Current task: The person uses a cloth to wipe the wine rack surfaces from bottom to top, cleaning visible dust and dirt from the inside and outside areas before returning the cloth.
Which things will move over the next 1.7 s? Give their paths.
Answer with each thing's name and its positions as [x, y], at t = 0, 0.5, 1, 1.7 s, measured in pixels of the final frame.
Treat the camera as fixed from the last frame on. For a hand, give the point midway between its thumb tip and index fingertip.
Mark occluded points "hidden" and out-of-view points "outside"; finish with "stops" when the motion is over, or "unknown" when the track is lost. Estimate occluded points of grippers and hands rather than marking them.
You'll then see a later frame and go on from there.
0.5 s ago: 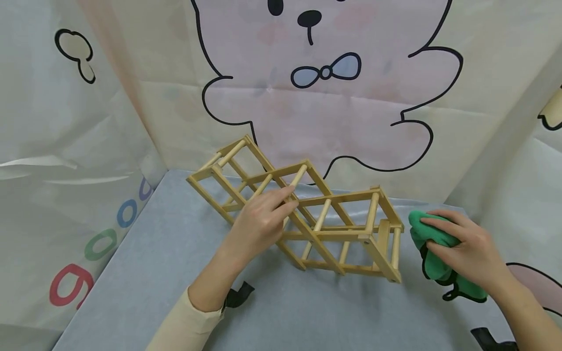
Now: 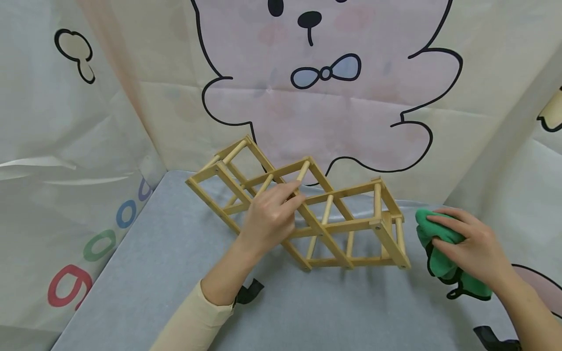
green cloth with black trim: [448, 253] [450, 255] [448, 255] [438, 262]
left hand: [301, 196] [308, 196] [312, 203] [316, 210]
right hand: [437, 233] [441, 233] [438, 234] [426, 236]

